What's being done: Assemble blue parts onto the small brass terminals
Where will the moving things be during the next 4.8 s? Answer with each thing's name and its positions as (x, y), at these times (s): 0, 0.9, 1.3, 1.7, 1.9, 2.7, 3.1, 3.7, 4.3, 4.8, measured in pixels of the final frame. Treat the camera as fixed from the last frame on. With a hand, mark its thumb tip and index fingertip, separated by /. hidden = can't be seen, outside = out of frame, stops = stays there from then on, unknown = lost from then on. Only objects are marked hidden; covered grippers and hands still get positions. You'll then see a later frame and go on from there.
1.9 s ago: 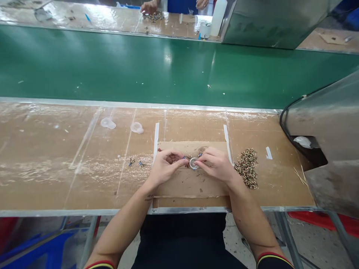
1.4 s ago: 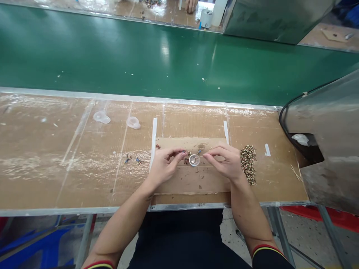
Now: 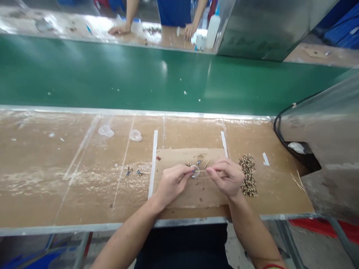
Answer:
small blue part: (194, 170) (179, 160) (179, 160) (180, 161) (180, 161) (181, 162) (184, 168) (187, 175) (187, 180) (186, 183)
small brass terminal: hidden hidden hidden hidden (237, 158) (242, 146) (238, 154) (195, 173) (190, 178) (189, 181)
left hand: (192, 172)/(196, 172) (178, 162)/(181, 161) (177, 162)/(180, 161) (178, 162)/(181, 161) (178, 162)/(182, 161) (181, 163)/(181, 161) (182, 167)/(185, 166) (188, 177)/(190, 175) (187, 179)/(189, 180) (186, 182)/(187, 185)
right hand: (207, 167)/(208, 174) (220, 153)/(215, 154) (239, 153)/(237, 152) (240, 159)/(235, 158) (239, 159)/(234, 157) (245, 149)/(238, 146) (240, 153)/(237, 151) (196, 174)/(198, 170) (191, 178)/(191, 176) (190, 182)/(189, 183)

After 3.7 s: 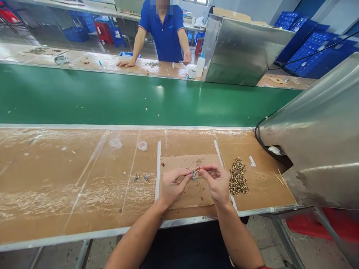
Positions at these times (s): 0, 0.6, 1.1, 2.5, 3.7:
small brass terminal: (198, 170) (194, 175) (194, 177) (195, 176) hidden
left hand: (192, 174)/(194, 173) (192, 175)/(193, 176) (192, 177)/(193, 179) (191, 177)/(195, 177) (135, 188)/(132, 190)
right hand: (199, 170)/(200, 168) (195, 174)/(195, 173) (195, 177)/(194, 177) (197, 177)/(192, 181) (235, 187)/(240, 171)

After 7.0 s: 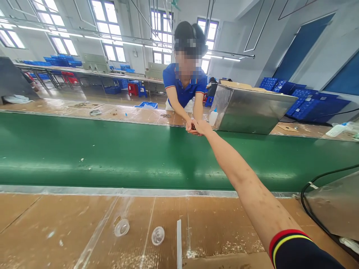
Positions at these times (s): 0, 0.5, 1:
right hand: (191, 119)/(194, 127) (251, 150)/(241, 147) outside

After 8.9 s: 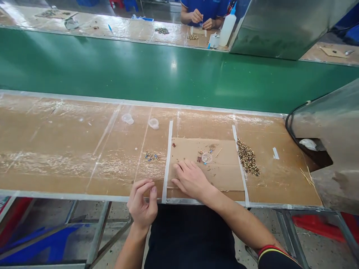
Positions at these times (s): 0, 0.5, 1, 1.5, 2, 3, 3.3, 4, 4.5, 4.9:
wooden glue toothpick: hidden hidden hidden (209, 154) (207, 157) (221, 148) (227, 148) (218, 153) stops
small blue part: hidden hidden (181, 157) (191, 143) (195, 145) (196, 149) (204, 154) stops
left hand: (152, 185)/(155, 184) (167, 173)/(177, 170) (179, 158)/(182, 160) (194, 142)/(191, 142) (199, 146)/(193, 143) (201, 152)/(193, 151) (206, 154)/(201, 155) (207, 156)/(204, 157) stops
right hand: (172, 178)/(173, 168) (236, 133)/(231, 133) (214, 153)/(212, 152) (210, 153)/(209, 156) (206, 157)/(206, 160) (228, 143)/(227, 149) (236, 144)/(232, 150) (223, 152)/(222, 153) (221, 152)/(221, 152) (225, 151)/(225, 152)

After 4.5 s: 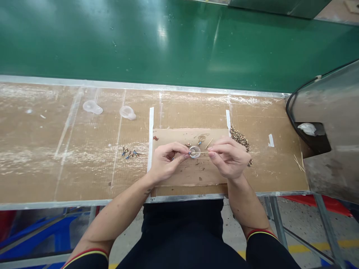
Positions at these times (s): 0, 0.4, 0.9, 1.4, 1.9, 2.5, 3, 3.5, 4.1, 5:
wooden glue toothpick: (202, 152) (205, 151) (197, 151) (197, 151) (208, 154) (203, 156) (215, 150) hidden hidden hidden
small blue part: (189, 154) (189, 154) (187, 154) (185, 157) (191, 156) (191, 156) (188, 155) (184, 152) (181, 149) (190, 156)
small brass terminal: hidden hidden hidden hidden hidden hidden hidden hidden (236, 129) (196, 157)
left hand: (191, 154)/(190, 155) (192, 155)/(189, 156) (189, 157)/(185, 157) (186, 159)/(183, 160) (191, 157)/(192, 158) (191, 157)/(192, 158) (190, 157)/(189, 158) (185, 155)/(183, 152) (181, 151)/(177, 149) (193, 159)/(189, 157)
right hand: (208, 151)/(207, 152) (213, 149)/(212, 151) (199, 151)/(196, 153) (200, 150)/(196, 151) (217, 154)/(216, 152) (210, 154)/(207, 153) (222, 150)/(220, 149) (246, 126)/(240, 125) (238, 128)/(234, 128) (198, 159)/(196, 162)

